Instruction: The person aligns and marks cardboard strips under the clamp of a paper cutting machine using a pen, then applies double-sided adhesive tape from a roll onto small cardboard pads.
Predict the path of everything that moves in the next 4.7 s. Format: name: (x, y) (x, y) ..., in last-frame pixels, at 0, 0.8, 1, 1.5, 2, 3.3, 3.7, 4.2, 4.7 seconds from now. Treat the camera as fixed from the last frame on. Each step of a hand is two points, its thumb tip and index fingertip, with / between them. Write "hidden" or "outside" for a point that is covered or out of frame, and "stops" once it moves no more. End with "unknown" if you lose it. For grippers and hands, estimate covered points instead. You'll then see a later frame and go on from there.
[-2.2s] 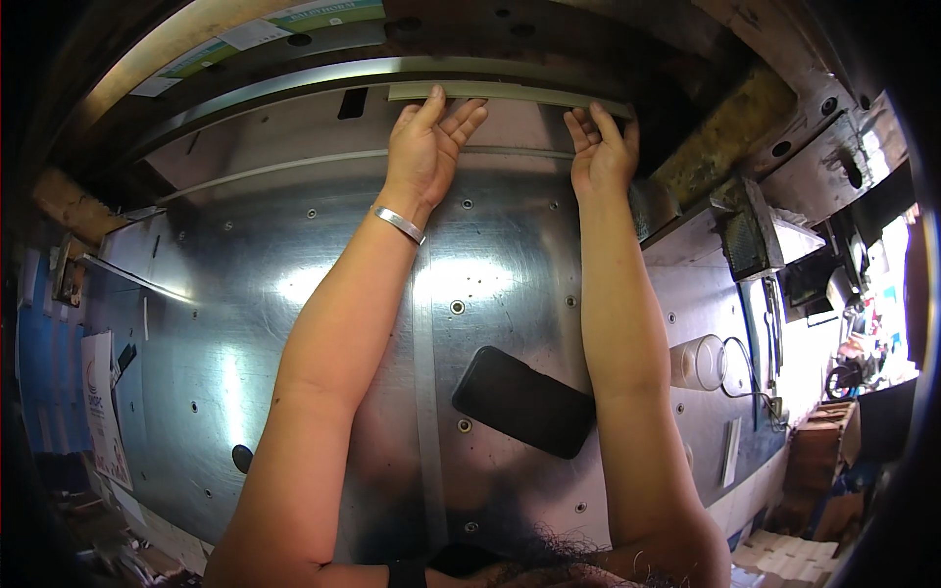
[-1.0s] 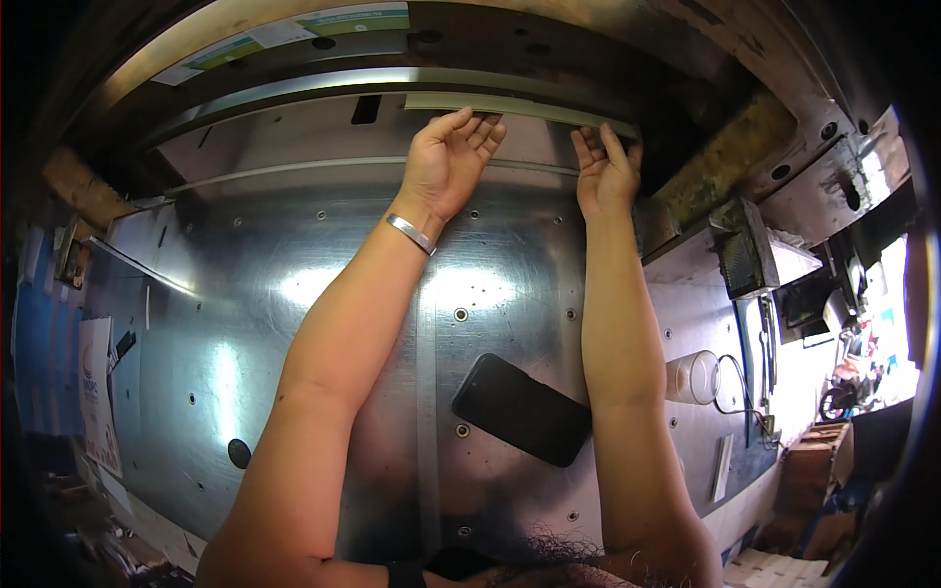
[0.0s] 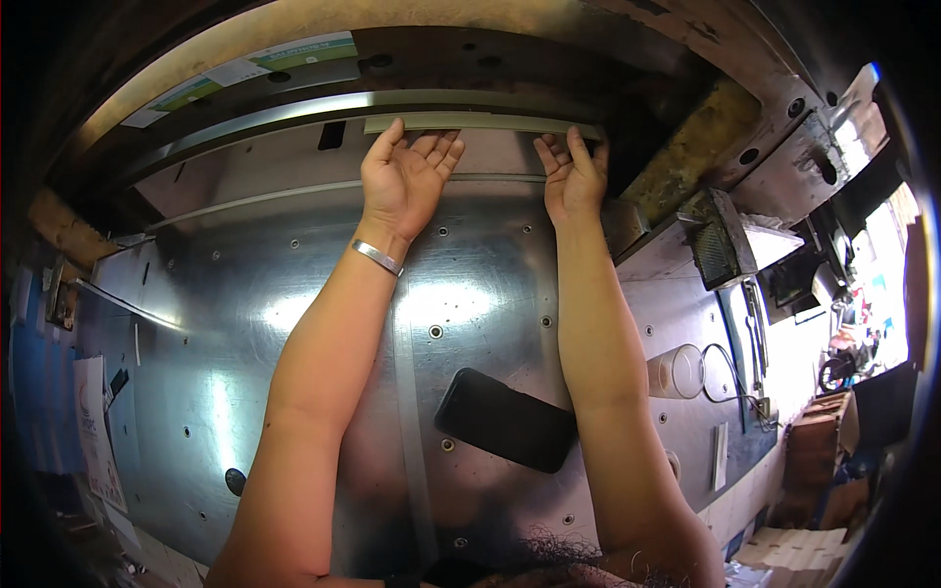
blue and white pen: hidden hidden hidden hidden hidden hidden hidden (616, 403) (627, 290)
left hand: (397, 119)/(428, 110) (414, 118)/(450, 108) (420, 103)/(456, 89) (427, 132)/(457, 117) (445, 140)/(450, 132) (437, 158)/(451, 122) (433, 139)/(424, 148) (454, 147)/(469, 126) (452, 141)/(469, 126)
right hand: (567, 131)/(590, 118) (572, 129)/(590, 119) (583, 119)/(599, 110) (567, 162)/(591, 172) (702, 433)/(770, 349) unknown

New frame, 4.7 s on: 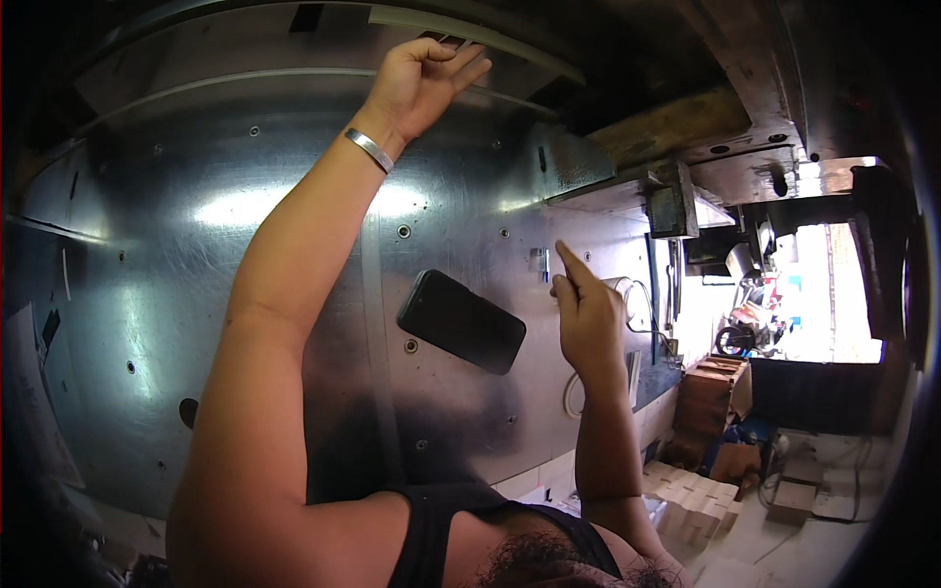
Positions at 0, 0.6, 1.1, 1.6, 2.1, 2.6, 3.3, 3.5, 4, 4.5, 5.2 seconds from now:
pale green cardboard strip: (478, 34) (468, 34) (456, 29) (456, 28) (456, 29) (458, 29) (455, 29) (456, 30) (464, 30) (425, 55) (266, 308)
blue and white pen: (590, 223) (618, 88) (576, 49) (566, 50) (567, 45) (570, 48) (565, 49) (568, 46) (598, 60) (612, 448) (544, 451)
left hand: (450, 48)/(467, 37) (447, 48)/(469, 32) (448, 44)/(474, 27) (451, 45)/(475, 26) (451, 44)/(475, 27) (452, 44)/(476, 27) (449, 42)/(473, 30) (452, 43)/(476, 28) (451, 26)/(477, 23) (379, 64)/(399, 62) (271, 392)/(261, 357)
right hand: (563, 286)/(566, 245) (560, 66)/(561, 46) (536, 35)/(533, 38) (526, 37)/(525, 39) (526, 34)/(527, 41) (527, 32)/(527, 47) (525, 35)/(525, 42) (526, 35)/(526, 42) (560, 43)/(555, 42) (584, 437)/(589, 423) (523, 454)/(512, 439)

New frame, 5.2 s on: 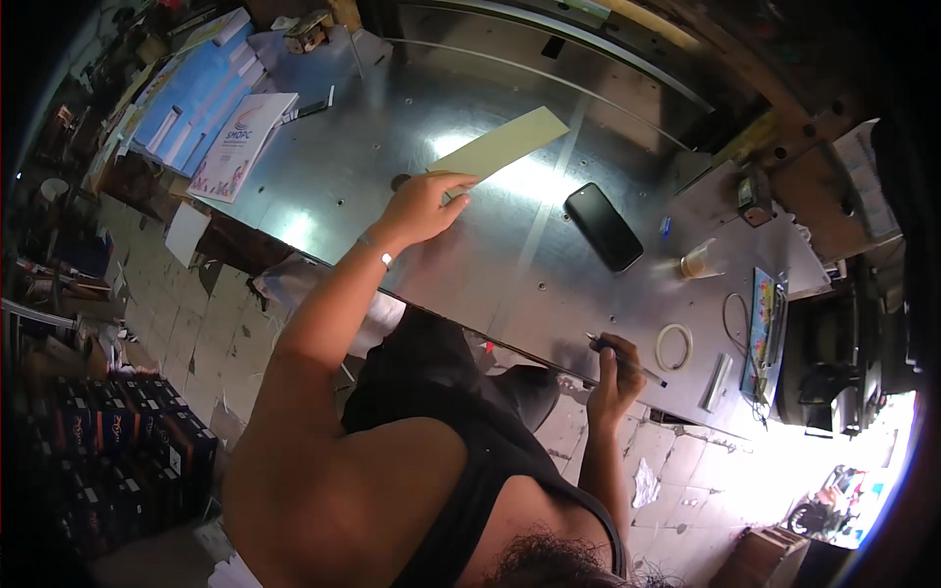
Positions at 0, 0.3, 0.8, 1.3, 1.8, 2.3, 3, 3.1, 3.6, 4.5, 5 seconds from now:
pale green cardboard strip: (497, 148) (500, 137) (520, 102) (479, 85) (397, 54) (396, 50) (401, 45) stops
blue and white pen: (626, 360) (619, 348) (610, 347) (612, 347) (610, 352) (619, 351) (613, 350) stops
left hand: (466, 195)/(470, 183) (476, 206)/(490, 184) (503, 178)/(518, 158) (474, 149)/(478, 125) (404, 98)/(400, 82) (406, 90)/(402, 72) (406, 83)/(401, 68) (408, 80)/(402, 65) (412, 74)/(407, 60) stops
right hand: (609, 350)/(605, 337) (609, 331)/(613, 316) (604, 332)/(611, 316) (611, 332)/(618, 317) (611, 337)/(619, 321) (621, 335)/(629, 321) (611, 327)/(622, 318) stops

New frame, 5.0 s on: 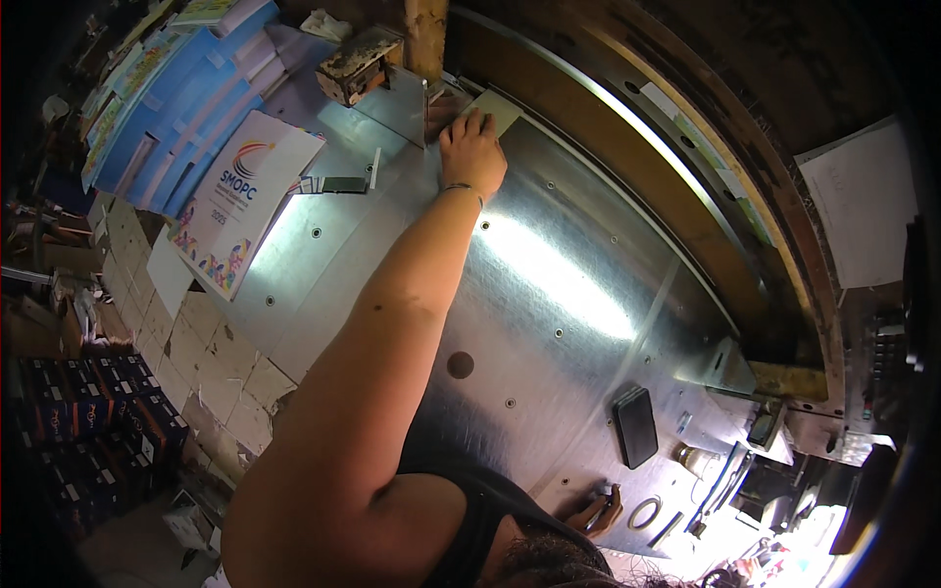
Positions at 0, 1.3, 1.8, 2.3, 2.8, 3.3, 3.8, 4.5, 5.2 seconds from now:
blue and white pen: (597, 513) (596, 514) (602, 479) stops
left hand: (493, 139)/(490, 116) (495, 139)/(492, 115) (470, 388)/(491, 374) (344, 395)/(358, 393) (343, 396)/(353, 390) (343, 396)/(351, 391) (344, 397)/(349, 392) (342, 396)/(332, 394) (390, 387)/(388, 379)
right hand: (607, 496)/(618, 485) (605, 497)/(620, 486) (605, 508)/(634, 515) (565, 514)/(557, 507) (562, 516)/(558, 507) (563, 516)/(559, 509) (564, 518)/(560, 510) (568, 521)/(553, 520) (570, 165)/(570, 152)

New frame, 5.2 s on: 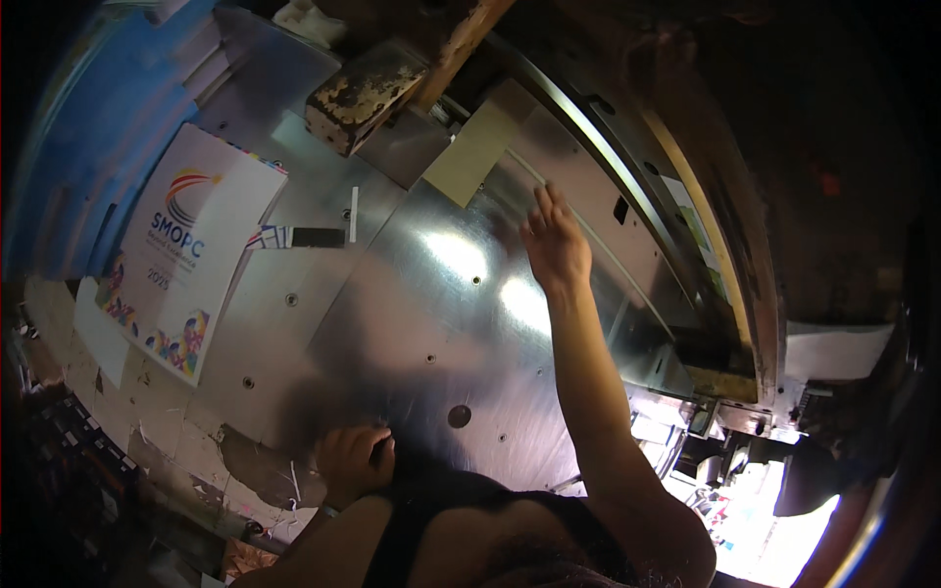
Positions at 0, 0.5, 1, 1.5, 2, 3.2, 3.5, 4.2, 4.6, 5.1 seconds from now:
pale green cardboard strip: (496, 122) (496, 122) (498, 130) (506, 194) (498, 346) (676, 303) (679, 304) (535, 340) (483, 374) (490, 373)
small pale green cardboard pad: (459, 172) (459, 172) (459, 172) (459, 172) (459, 172) (459, 172) (459, 172) (439, 244) (472, 275) (655, 299)
left hand: (387, 442)/(384, 436) (385, 450)/(383, 445) (388, 447)/(387, 440) (388, 442)/(385, 436) (442, 378)/(448, 376) (557, 393)/(579, 354) (557, 395)/(579, 357) (464, 295)/(463, 250) (469, 327)/(457, 255) (505, 380)/(522, 307)
right hand: (554, 209)/(547, 187) (552, 144)/(555, 116) (520, 119)/(543, 101) (512, 201)/(551, 161) (539, 343)/(528, 332) (673, 297)/(673, 289) (678, 297)/(675, 290) (554, 355)/(575, 328) (499, 335)/(519, 301) (655, 298)/(652, 291)

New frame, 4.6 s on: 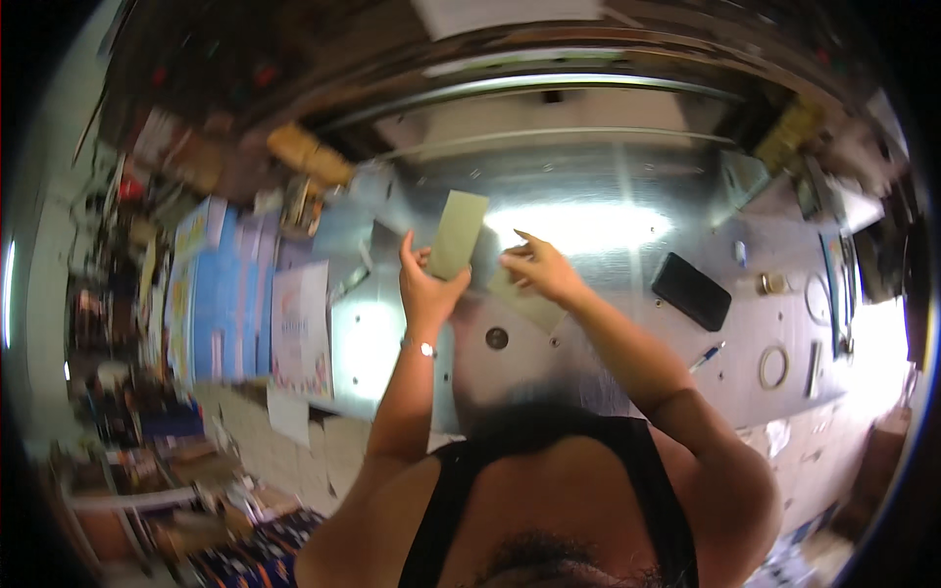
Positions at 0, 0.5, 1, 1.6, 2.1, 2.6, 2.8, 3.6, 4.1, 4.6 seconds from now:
pale green cardboard strip: (526, 300) (531, 294) (531, 294) (531, 294) (531, 294) (531, 294) (531, 294) (531, 294) (527, 286) (627, 165)
small pale green cardboard pad: (457, 235) (679, 123) (701, 103) (697, 102) (699, 104) (698, 101) (699, 103) (689, 122) (593, 221) (593, 221)
left hand: (466, 268)/(414, 232) (531, 291)/(483, 228) (533, 311)/(501, 253) unknown
right hand: (501, 260)/(521, 226) (668, 122)/(664, 120) (687, 100)/(686, 90) (684, 96)/(683, 91) (684, 97)/(683, 92) (684, 96)/(685, 90) (685, 96)/(685, 91) (682, 128)/(681, 121) (557, 287)/(567, 258) (637, 170)/(636, 158)

